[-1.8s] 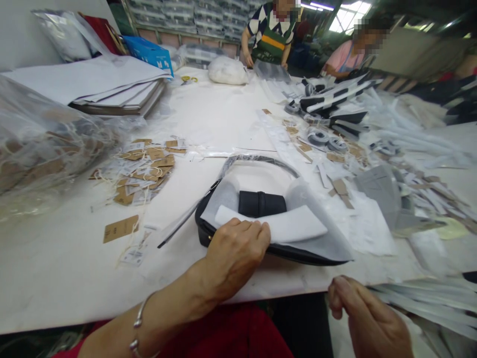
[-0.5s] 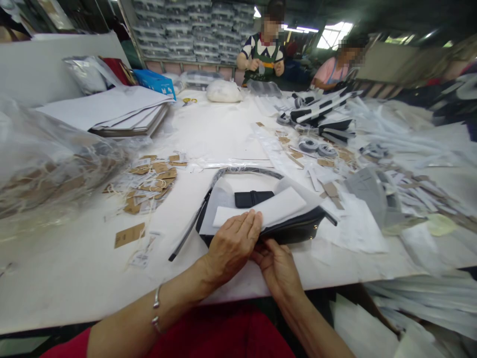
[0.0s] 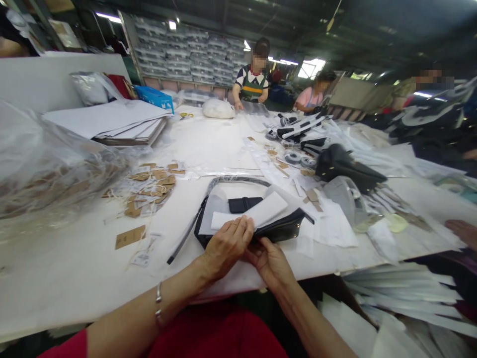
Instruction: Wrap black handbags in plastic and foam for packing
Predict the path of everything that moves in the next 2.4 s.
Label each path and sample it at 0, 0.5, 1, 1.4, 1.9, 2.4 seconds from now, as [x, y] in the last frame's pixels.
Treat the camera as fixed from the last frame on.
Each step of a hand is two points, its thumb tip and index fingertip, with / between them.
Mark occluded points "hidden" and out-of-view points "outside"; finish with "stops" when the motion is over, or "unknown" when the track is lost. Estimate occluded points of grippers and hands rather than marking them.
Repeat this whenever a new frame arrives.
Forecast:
right hand: [257, 235]/[258, 235] [277, 233]/[291, 222] [290, 229]/[291, 225] [328, 210]/[328, 214] [308, 198]/[303, 198] [309, 198]/[306, 202]

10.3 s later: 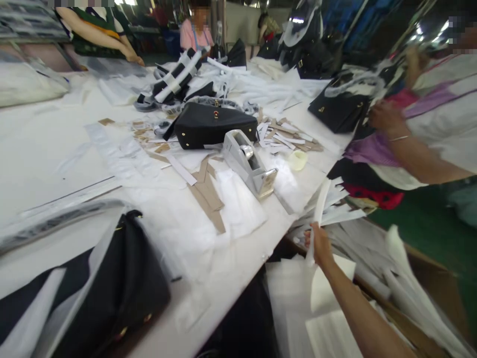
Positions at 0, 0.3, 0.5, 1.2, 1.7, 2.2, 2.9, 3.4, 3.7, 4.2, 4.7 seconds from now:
long white foam strip: [318, 217] [343, 291] outside outside outside outside outside outside outside outside outside
right hand: [314, 222]/[308, 223] [330, 294]/[320, 283] outside unknown

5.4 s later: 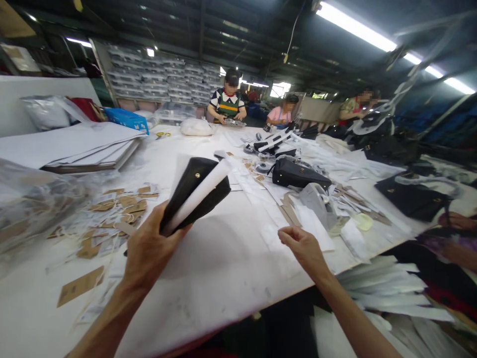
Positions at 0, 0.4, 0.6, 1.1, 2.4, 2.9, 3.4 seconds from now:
black handbag with white padding: [194, 196] [177, 197] [176, 196] [186, 200] [188, 203] [192, 204] [188, 204]
long white foam strip: [197, 197] [176, 193] [176, 193] [189, 201] [190, 205] [195, 207] [190, 206]
translucent wrapping piece: [274, 237] [269, 244] [268, 243] [254, 290] [311, 210] hidden hidden
translucent wrapping piece: hidden hidden hidden [245, 247] [245, 247] [257, 246] [307, 207]
left hand: [184, 221]/[173, 202] [169, 222]/[154, 212] [168, 222]/[155, 212] [175, 228]/[160, 209] [179, 229]/[164, 213] [179, 231]/[165, 212] [176, 230]/[162, 219]
right hand: [278, 233]/[277, 238] [274, 243]/[272, 249] [276, 242]/[272, 245] [264, 295]/[257, 302] [316, 218]/[316, 210] [277, 262]/[266, 254] [312, 218]/[311, 211]

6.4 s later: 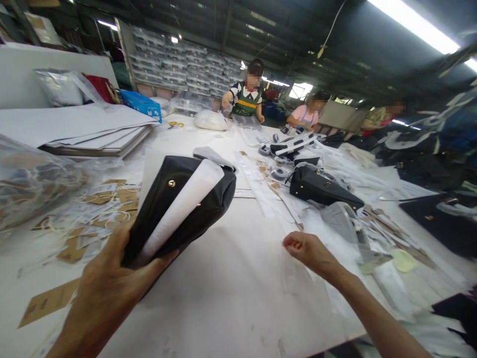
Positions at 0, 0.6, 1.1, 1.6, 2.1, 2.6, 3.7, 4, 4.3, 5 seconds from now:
black handbag with white padding: hidden [184, 210] [191, 212] [198, 214] [199, 212] [197, 212] [200, 212] [216, 237] [225, 249] [220, 252]
long white foam strip: hidden [183, 210] [193, 215] [202, 219] [203, 218] [201, 218] [204, 219] [228, 255] [221, 292] [206, 288]
long translucent plastic strip: [261, 194] [262, 194] [261, 200] [269, 236] [268, 235] [270, 236] [264, 241] [247, 316] [234, 335] [241, 205]
right hand: [290, 247]/[285, 248] [270, 220]/[268, 215] [270, 229]/[270, 232] [276, 256]/[273, 255] [276, 251]/[273, 255] [280, 245]/[276, 249] [269, 259]/[262, 259] [254, 328]/[241, 332] outside [238, 223]/[241, 210]

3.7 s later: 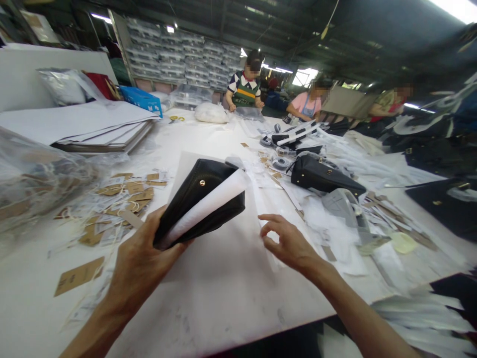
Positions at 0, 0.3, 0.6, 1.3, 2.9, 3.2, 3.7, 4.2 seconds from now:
black handbag with white padding: [201, 199] [217, 220] [226, 233] [221, 235] [221, 236] [221, 236] [215, 232] [221, 236]
long white foam strip: [205, 205] [228, 236] [223, 269] [210, 266] [218, 269] stops
long translucent plastic strip: [262, 224] [246, 285] [233, 297] [242, 193] [242, 196] [237, 199] [227, 229] [224, 290]
left hand: [182, 234]/[171, 206] [208, 237]/[219, 218] [237, 263]/[247, 249] [239, 263]/[245, 249] [234, 260]/[240, 249] stops
right hand: [268, 241]/[261, 241] [254, 299]/[243, 302] [252, 354]/[242, 353] [239, 211]/[242, 199] [244, 200]/[245, 188] [243, 197]/[244, 193] [239, 258]/[233, 258] outside

